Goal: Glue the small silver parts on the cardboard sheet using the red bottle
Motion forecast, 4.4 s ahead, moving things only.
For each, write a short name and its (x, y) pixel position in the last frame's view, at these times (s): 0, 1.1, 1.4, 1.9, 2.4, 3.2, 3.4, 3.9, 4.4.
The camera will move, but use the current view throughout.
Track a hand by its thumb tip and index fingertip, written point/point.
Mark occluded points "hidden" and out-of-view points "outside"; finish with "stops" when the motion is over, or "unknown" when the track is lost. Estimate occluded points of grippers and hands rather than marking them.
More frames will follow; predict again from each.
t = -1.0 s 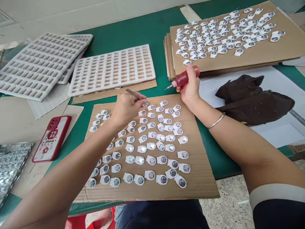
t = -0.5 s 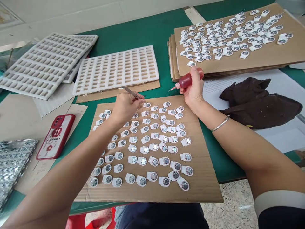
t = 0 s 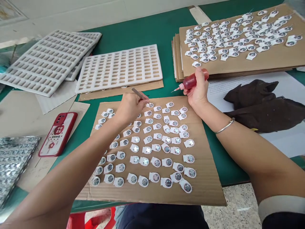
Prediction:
red glue bottle: (192, 81) (192, 80) (192, 80) (191, 81) (191, 81) (191, 81) (191, 81) (193, 79) (185, 86)
metal tweezers: (140, 95) (147, 100) (148, 100) (148, 98) (145, 98) (150, 111) (149, 112) (123, 117) (130, 108)
left hand: (147, 100)/(146, 106) (156, 104)/(156, 109) (157, 104)/(154, 112) (156, 104)/(149, 113) (155, 104)/(152, 113) (157, 114)/(156, 121) (158, 115)/(158, 120) (140, 117)/(141, 116) (141, 110)/(142, 114)
right hand: (201, 66)/(194, 78) (203, 68)/(192, 77) (204, 68)/(192, 77) (206, 67)/(191, 77) (205, 68)/(193, 77) (206, 68)/(191, 78) (205, 67)/(192, 77) (204, 63)/(192, 75) (192, 72)/(185, 78)

